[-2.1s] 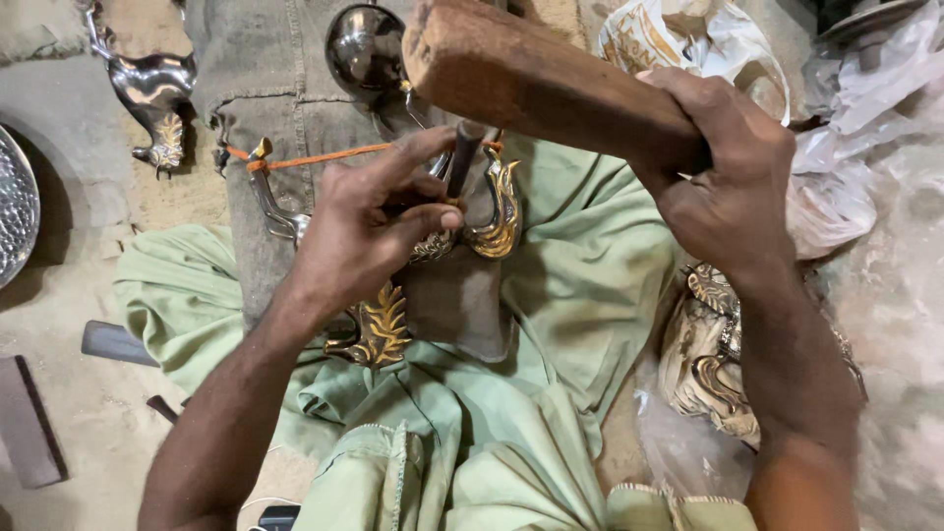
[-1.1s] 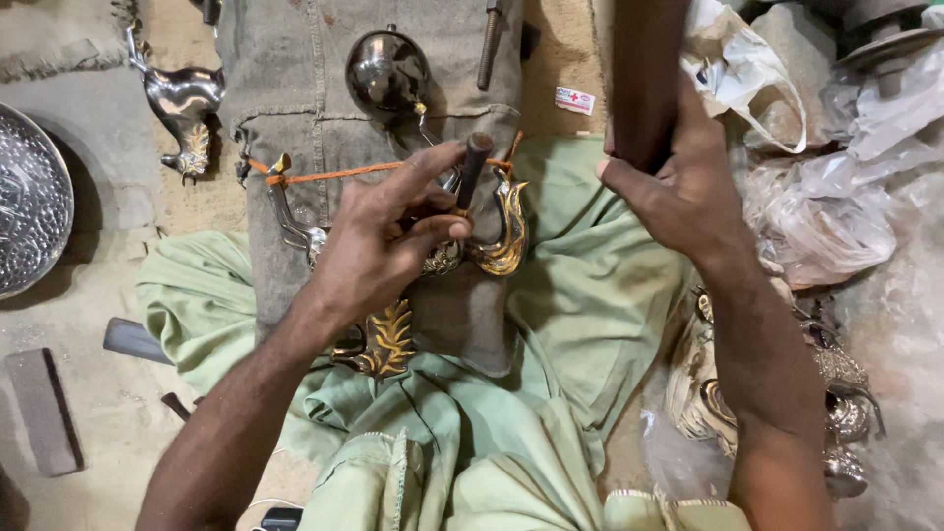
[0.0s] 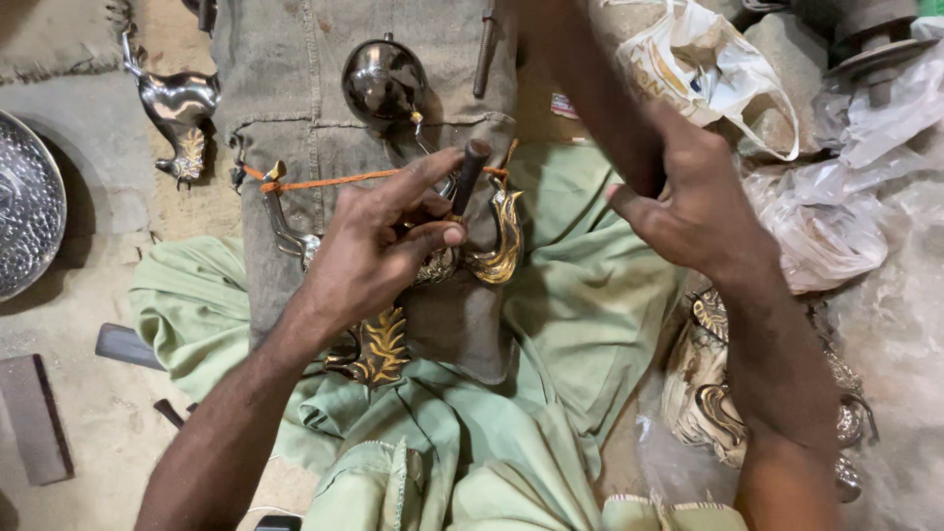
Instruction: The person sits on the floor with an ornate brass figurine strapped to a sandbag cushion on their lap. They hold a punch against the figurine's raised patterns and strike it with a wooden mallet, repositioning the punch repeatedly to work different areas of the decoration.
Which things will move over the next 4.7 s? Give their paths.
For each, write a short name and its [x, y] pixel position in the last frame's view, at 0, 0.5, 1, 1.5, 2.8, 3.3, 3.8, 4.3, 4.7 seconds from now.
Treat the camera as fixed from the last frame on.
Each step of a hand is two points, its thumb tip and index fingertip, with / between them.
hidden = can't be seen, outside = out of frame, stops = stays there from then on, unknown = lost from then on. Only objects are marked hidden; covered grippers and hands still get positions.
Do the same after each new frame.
wooden mallet bar: [597, 86] [553, 132] [587, 128] [577, 135] [607, 101] [588, 116] [641, 75] [598, 76] [574, 71]
dark metal punch: [466, 180] [469, 186] [448, 169] [449, 180] [457, 159] [453, 161] [458, 167] [447, 154] [446, 150]
left hand: [455, 234]/[458, 145] [459, 239]/[466, 156] [440, 225]/[439, 136] [444, 233]/[447, 143] [452, 219]/[447, 132] [449, 217]/[444, 130] [451, 229]/[451, 142] [445, 214]/[429, 125] [444, 213]/[431, 124]
right hand: [615, 189]/[625, 106] [641, 198]/[636, 137] [647, 202]/[650, 138] [659, 181]/[655, 118] [655, 170]/[653, 82] [656, 184]/[655, 123] [659, 184]/[657, 123] [656, 146]/[658, 74] [647, 147]/[641, 82]

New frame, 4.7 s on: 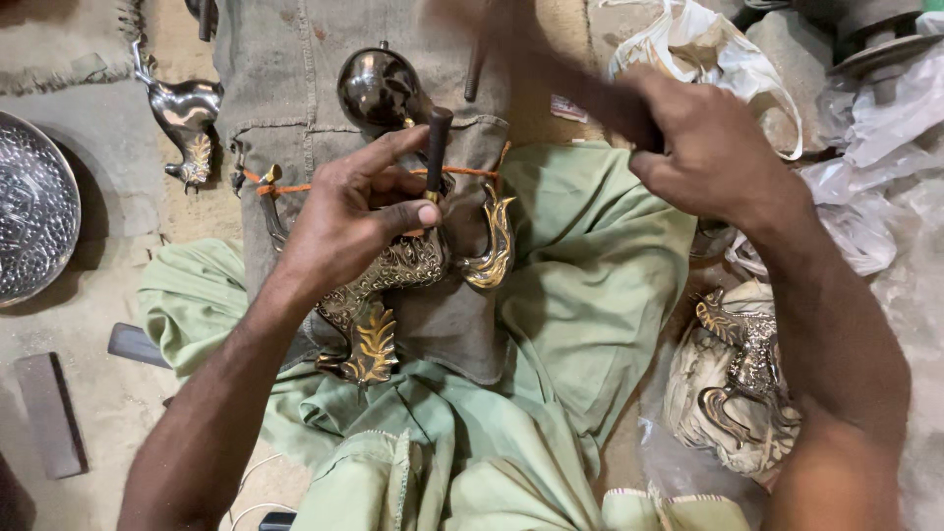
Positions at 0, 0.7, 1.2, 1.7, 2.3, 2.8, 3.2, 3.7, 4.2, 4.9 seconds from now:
wooden mallet bar: [563, 74] [582, 59] [551, 92] [566, 72] [562, 115] [638, 78] [625, 74] [631, 69] [576, 118] [642, 216]
dark metal punch: [437, 153] [433, 146] [435, 146] [435, 148] [435, 154] [456, 149] [458, 149] [449, 144] [450, 147] [47, 236]
left hand: [435, 215]/[423, 128] [435, 203]/[418, 117] [437, 205]/[426, 119] [434, 206]/[424, 121] [432, 204]/[421, 118] [441, 203]/[452, 131] [443, 202]/[453, 134] [440, 197]/[443, 127] [439, 197]/[444, 128] [100, 255]/[87, 233]
right hand: [638, 148]/[631, 83] [639, 127]/[612, 73] [650, 144]/[630, 93] [657, 149]/[637, 85] [658, 170]/[641, 115] [602, 187]/[631, 119] [623, 166]/[654, 102] [623, 178]/[641, 111] [637, 190]/[657, 114] [603, 257]/[607, 219]

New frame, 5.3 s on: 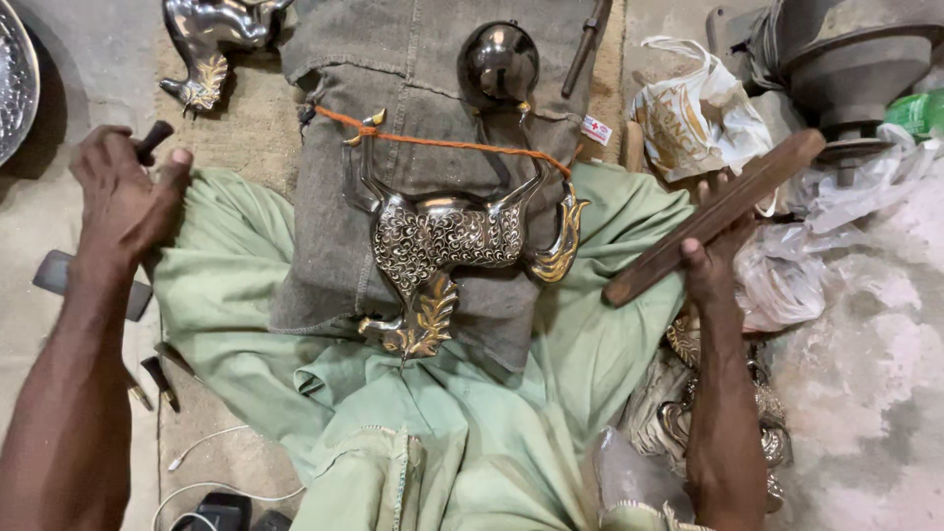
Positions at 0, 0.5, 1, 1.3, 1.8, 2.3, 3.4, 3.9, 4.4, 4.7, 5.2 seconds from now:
wooden mallet bar: [714, 217] [671, 146] [696, 247] [642, 292] [611, 304] [618, 306] [689, 339] [612, 301] [645, 317] [640, 312] [739, 358]
dark metal punch: [149, 143] [236, 154] [364, 169] [525, 242] [539, 253] [538, 252] [540, 249] [533, 237] [538, 244] [544, 266] [533, 266]
left hand: [203, 133]/[148, 129] [295, 127]/[222, 90] [379, 225]/[385, 186] [483, 253]/[538, 226] [491, 255]/[549, 239] [500, 259]/[542, 237] [501, 255]/[540, 235] [489, 244]/[492, 225] [505, 256]/[515, 238] [491, 252]/[564, 251] [466, 250]/[556, 251]
right hand: [679, 226]/[749, 159] [599, 195]/[659, 108] [603, 305]/[645, 280] [591, 359]/[644, 334] [583, 359]/[641, 341] [594, 360]/[659, 345] [594, 369]/[653, 345] [594, 368]/[653, 345] [611, 370]/[670, 344] [612, 369]/[673, 349] [604, 369]/[670, 357]

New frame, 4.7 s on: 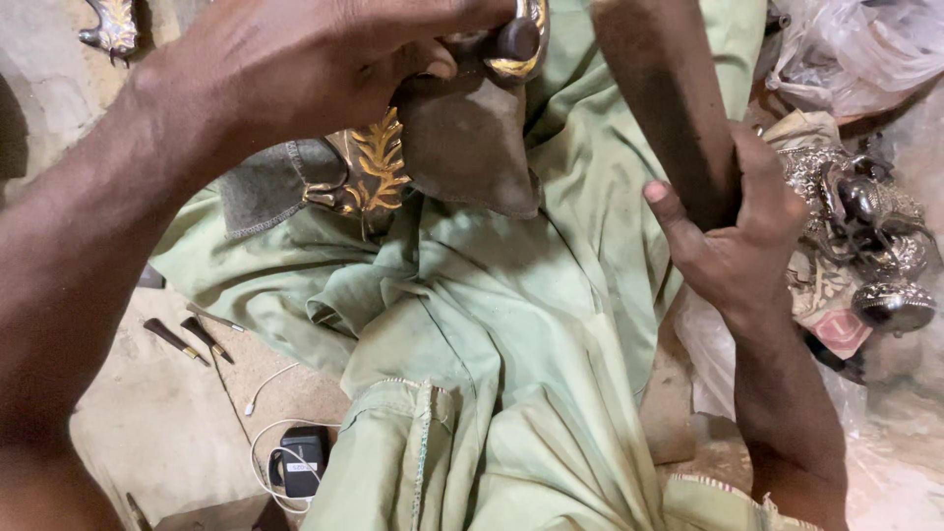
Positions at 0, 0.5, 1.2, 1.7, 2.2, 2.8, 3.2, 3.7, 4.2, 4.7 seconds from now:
wooden mallet bar: [671, 103] [827, 109] [590, 103] [690, 104] [638, 105] [624, 103] [635, 95] [668, 96] [613, 102] [590, 120]
dark metal punch: [494, 44] [480, 50] [479, 48] [493, 47] [504, 40] [500, 38] [498, 31] [437, 16] [449, 48] [433, 69]
left hand: [423, 54]/[508, 2] [392, 61]/[497, 6] [431, 76]/[503, 5] [440, 72]/[507, 7] [443, 62]/[522, 7] [438, 58]/outside [431, 54]/[513, 12] [420, 64]/[423, 17] [383, 73]/[430, 15] [384, 86]/[427, 29]
right hand: [651, 192]/[727, 136] [641, 196]/[724, 149] [609, 205]/[667, 171] [608, 197]/[653, 183] [617, 203]/[676, 171] [626, 198]/[696, 161] [640, 192]/[710, 153] [638, 190]/[719, 147] [632, 183]/[713, 128] [628, 188]/[697, 138]

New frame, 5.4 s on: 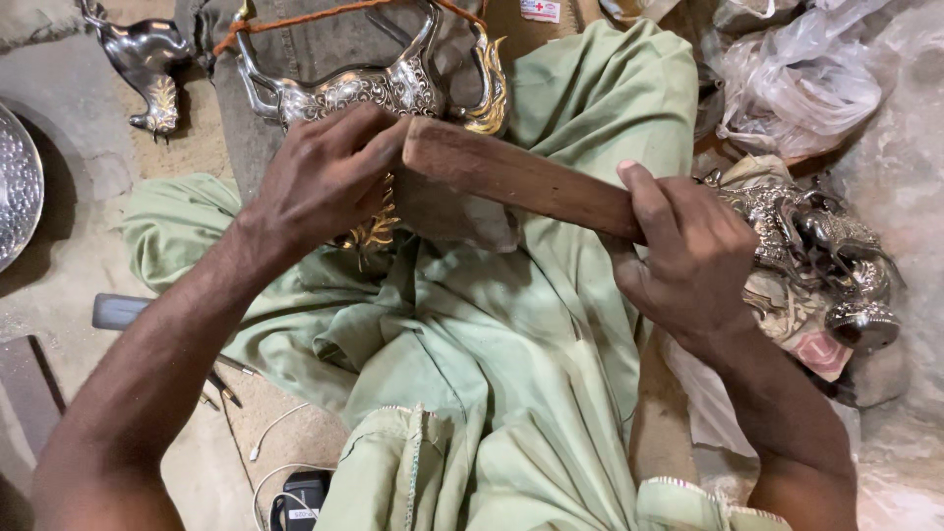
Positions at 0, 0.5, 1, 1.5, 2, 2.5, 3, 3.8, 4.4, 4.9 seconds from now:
wooden mallet bar: [534, 181] [567, 181] [539, 160] [595, 147] [580, 88] [600, 96] [612, 93] [623, 97] [764, 74] [635, 113]
dark metal punch: [422, 137] [420, 141] [433, 122] [448, 99] [435, 102] [445, 108] [448, 108] [448, 98] [465, 84] [463, 65]
left hand: [379, 174]/[411, 121] [374, 160]/[414, 108] [378, 149]/[423, 99] [415, 126]/[438, 77] [394, 136]/[425, 73] [420, 135]/[432, 87] [420, 130]/[441, 79] [419, 124]/[455, 67] [418, 105]/[479, 49] [446, 106]/[466, 43]
right hand: [622, 226]/[641, 177] [596, 225]/[656, 162] [596, 223]/[643, 151] [640, 182]/[672, 144] [663, 116]/[676, 98] [655, 125]/[673, 93] [663, 131]/[677, 114] [637, 149]/[681, 136] [644, 179]/[697, 122] [627, 216]/[682, 138]

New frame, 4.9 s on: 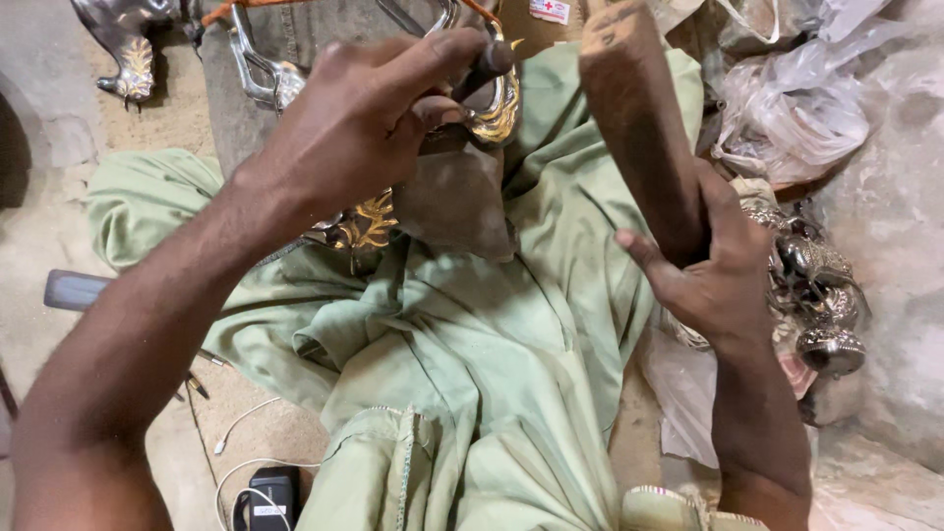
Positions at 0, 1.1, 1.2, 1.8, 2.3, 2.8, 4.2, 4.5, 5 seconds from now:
wooden mallet bar: [645, 133] [634, 130] [607, 123] [630, 134] [617, 132] [719, 124] [643, 133] [749, 116] [642, 124]
dark metal punch: [481, 71] [483, 93] [481, 93] [485, 97] [487, 93] [490, 92] [518, 74] stops
left hand: [457, 110]/[488, 49] [435, 129]/[475, 66] [435, 127]/[474, 64] [424, 131]/[480, 68] [449, 128]/[491, 69] [448, 128]/[496, 66] [479, 98]/[544, 42] [461, 101]/[527, 43] [467, 106]/[529, 40]
right hand: [626, 235]/[688, 163] [637, 212]/[726, 151] [627, 216]/[705, 154] [621, 225]/[694, 165] [628, 222]/[698, 159] [623, 220]/[702, 153] [625, 202]/[676, 183] [638, 178]/[671, 168] [635, 187]/[662, 183]

